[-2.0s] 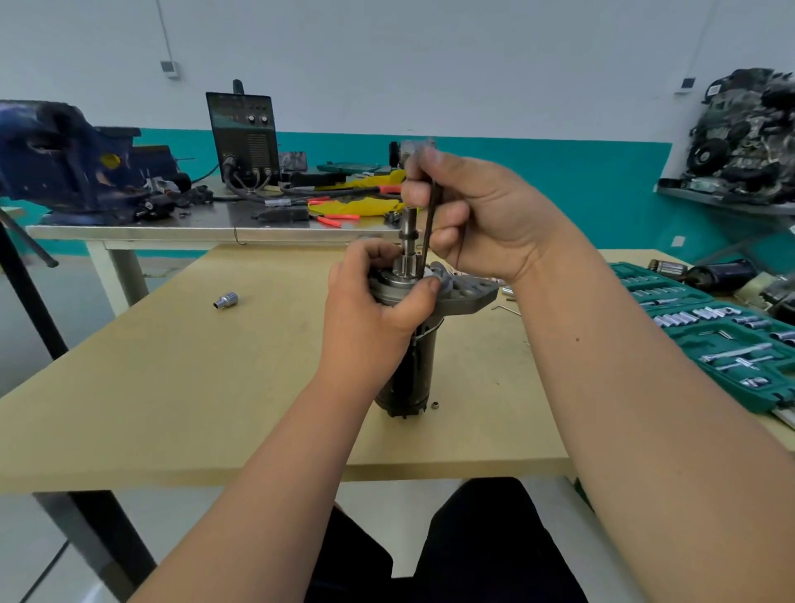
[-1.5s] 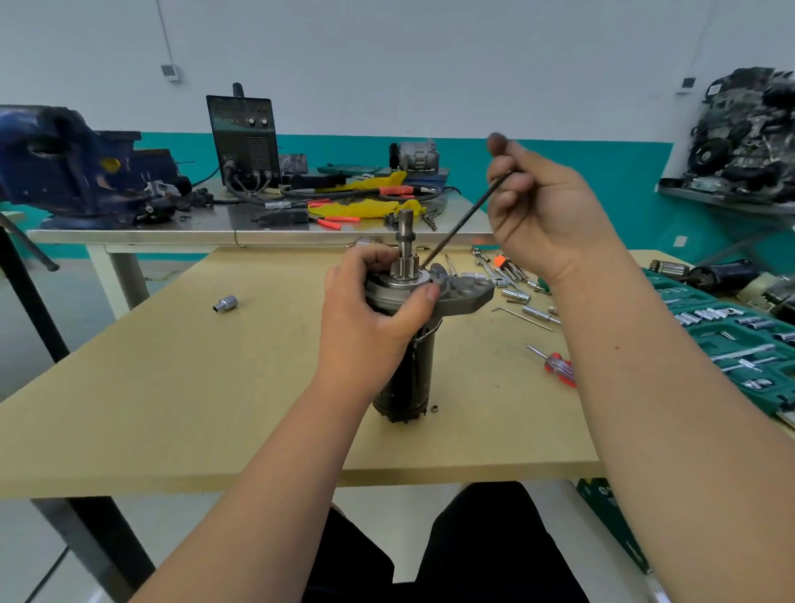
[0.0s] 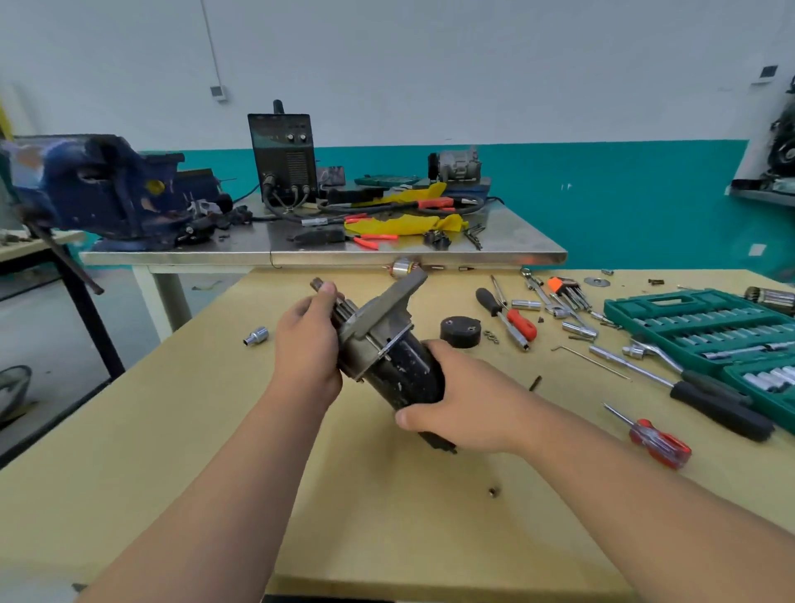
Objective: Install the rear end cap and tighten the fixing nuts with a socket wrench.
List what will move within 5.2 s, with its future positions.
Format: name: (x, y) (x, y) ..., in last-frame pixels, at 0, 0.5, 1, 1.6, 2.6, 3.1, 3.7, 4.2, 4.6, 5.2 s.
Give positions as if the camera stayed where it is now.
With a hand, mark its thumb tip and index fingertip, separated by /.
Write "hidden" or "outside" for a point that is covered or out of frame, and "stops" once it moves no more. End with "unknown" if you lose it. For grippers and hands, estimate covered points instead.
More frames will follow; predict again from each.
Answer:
black and silver starter motor: (393, 358) (420, 337) (408, 308) (385, 297) (382, 304) (378, 302) (378, 299) (383, 306) (378, 299) (375, 297)
round black end cap: (461, 331) (461, 331) (461, 331) hidden (364, 208) (355, 214) (345, 205) (341, 203) (336, 176) (336, 208)
left hand: (331, 283)/(343, 301) (349, 299)/(383, 319) (426, 301)/(399, 264) (391, 274)/(382, 255) (385, 279)/(384, 270) (378, 280)/(380, 271) (383, 285)/(379, 273) (386, 283)/(383, 274) (387, 282)/(380, 263) (387, 280)/(381, 260)
right hand: (389, 415)/(404, 350) (406, 303)/(417, 303) (374, 216)/(398, 233) (443, 342)/(442, 316) (369, 214)/(368, 213) (345, 196)/(348, 223) (345, 235)/(325, 197) (332, 231)/(316, 197) (344, 175)/(330, 174) (349, 176)/(319, 203)

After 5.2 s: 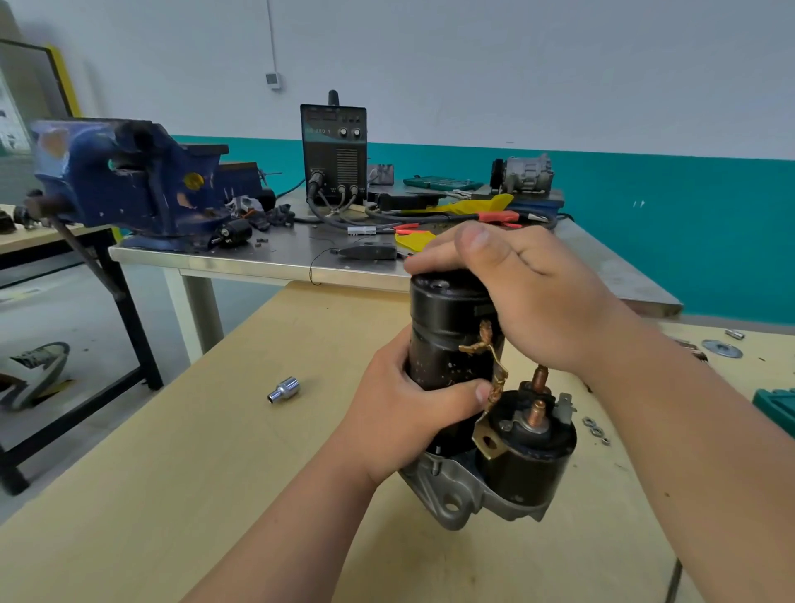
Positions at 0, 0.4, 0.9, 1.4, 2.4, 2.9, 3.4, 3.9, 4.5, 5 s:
black and silver starter motor: (475, 416) (475, 425) (464, 423) (454, 423) (449, 412) (461, 411) (465, 421) (437, 426) (462, 403) (465, 414)
round black end cap: (452, 301) (455, 316) (446, 305) (447, 304) (430, 303) (449, 291) (458, 300) (435, 302) (469, 296) (475, 300)
left hand: (496, 390)/(486, 352) (487, 394)/(478, 352) (484, 394)/(488, 349) (477, 389)/(492, 360) (471, 364)/(487, 348) (477, 366)/(486, 349) (491, 376)/(490, 349) (424, 274)/(470, 305) (464, 274)/(462, 285) (467, 281)/(463, 296)
right hand: (456, 219)/(400, 256) (456, 252)/(403, 275) (455, 289)/(417, 270) (447, 326)/(425, 261) (422, 299)/(396, 269) (453, 302)/(398, 278) (452, 328)/(413, 284) (421, 282)/(403, 254) outside outside

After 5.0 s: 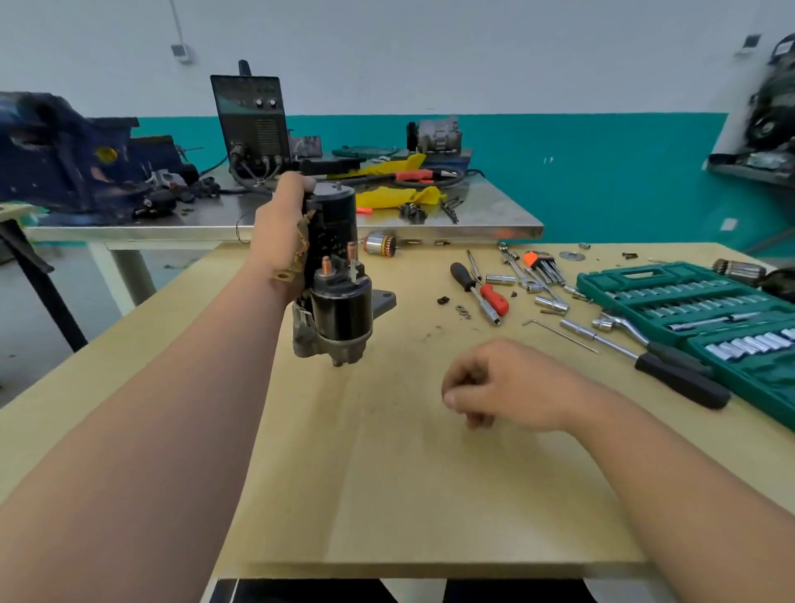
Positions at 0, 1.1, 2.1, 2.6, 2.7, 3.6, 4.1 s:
round black end cap: (330, 200) (338, 206) (354, 206) (352, 205) (349, 205) stops
small metal nut: hidden hidden hidden (325, 157) (323, 159) (303, 178) hidden
left hand: (316, 182)/(327, 202) (284, 165)/(336, 202) (305, 148)/(353, 190) (301, 150)/(348, 198) (300, 152)/(348, 203) (293, 150)/(340, 187) (294, 150)/(344, 186)
right hand: (445, 395)/(446, 403) (299, 178)/(297, 179) (314, 178)/(316, 184) (333, 166)/(314, 161) (320, 165)/(307, 160) (308, 179)/(295, 180) (305, 177)/(304, 185)

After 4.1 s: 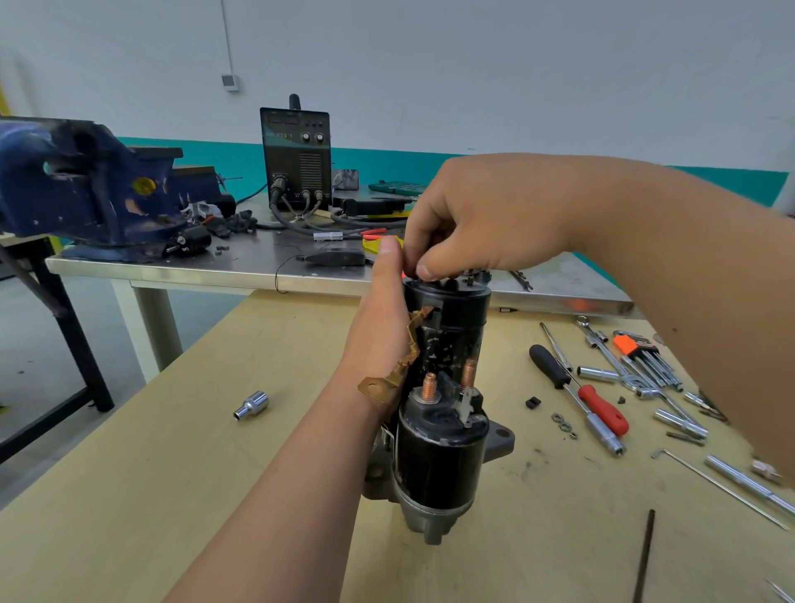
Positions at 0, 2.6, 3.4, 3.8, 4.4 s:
black and silver starter motor: (437, 408) (402, 403) (418, 414) (427, 420) (433, 412)
round black end cap: (448, 300) (402, 294) (431, 301) (447, 305) (450, 303)
small metal nut: hidden (542, 280) (482, 288) (485, 279) (477, 282)
left hand: (399, 230)/(442, 268) (392, 259)/(419, 281) unknown
right hand: (409, 267)/(408, 279) (549, 280)/(529, 272) (478, 284)/(473, 283) (481, 286)/(473, 288) (471, 266)/(460, 285)

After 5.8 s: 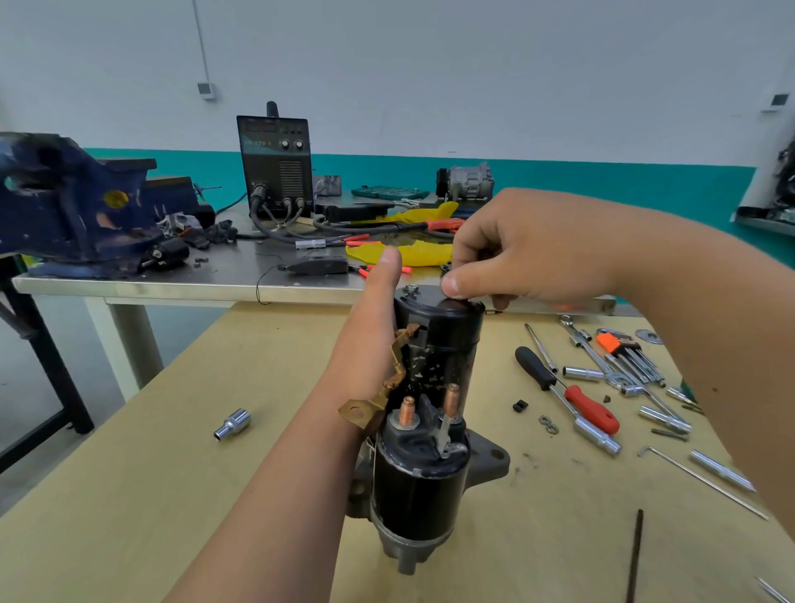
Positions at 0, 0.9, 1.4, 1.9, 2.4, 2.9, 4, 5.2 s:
black and silver starter motor: (425, 426) (423, 428) (428, 433) (446, 443) (451, 449) (510, 486) (383, 472) (338, 471)
round black end cap: (440, 315) (440, 317) (451, 319) (473, 326) (484, 330) (572, 381) (490, 454) (442, 455)
small metal nut: (411, 292) (413, 292) (423, 295) (447, 300) (458, 303) hidden hidden hidden
black-handled socket driver: hidden outside outside outside outside outside outside (616, 489)
left hand: (404, 245)/(425, 285) (401, 246)/(432, 271) (420, 245)/(431, 274) (460, 240)/(457, 285) (459, 246)/(477, 287) (552, 318)/(523, 378) (508, 387)/(473, 404) (456, 388)/(422, 426)
right hand: (433, 281)/(457, 297) (430, 279)/(482, 301) (451, 284)/(496, 306) (478, 294)/(524, 317) (492, 298)/(541, 322) (575, 354)/(610, 375) (778, 488)/(787, 490) (579, 485)/(578, 478)

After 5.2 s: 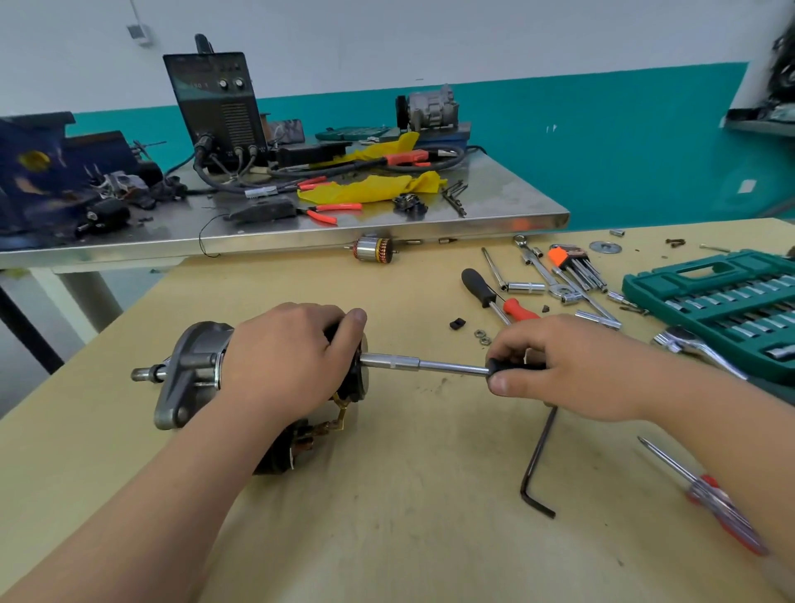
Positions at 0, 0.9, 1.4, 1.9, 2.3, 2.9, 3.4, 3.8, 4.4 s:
black and silver starter motor: (242, 392) (224, 391) (178, 410) (122, 424) (123, 423) (134, 413) (95, 431) (189, 375) (245, 342)
round black end cap: (353, 369) (333, 379) (294, 384) (247, 379) (248, 381) (266, 381) (225, 401) (299, 349) (342, 330)
black-handled socket driver: (478, 370) (474, 386) (437, 397) (378, 380) (355, 382) (354, 384) (337, 398) (403, 335) (441, 317)
green-handled ratchet wrench: (714, 357) (693, 343) (720, 409) (556, 441) (535, 440) (536, 367) (528, 501) (557, 384) (577, 339)
left hand: (358, 302)/(337, 346) (373, 370)/(362, 370) (327, 378)/(321, 374) (278, 372)/(275, 369) (279, 370)/(275, 368) (297, 376)/(289, 365) (260, 395)/(260, 393) (328, 341)/(317, 339) (374, 325)/(364, 316)
right hand: (479, 381)/(480, 375) (716, 342)/(728, 356) (625, 339)/(630, 322) (499, 376)/(486, 377) (487, 374)/(473, 361) (494, 351)/(497, 369) (465, 411)/(452, 324) (478, 336)/(468, 326) (507, 300)/(497, 311)

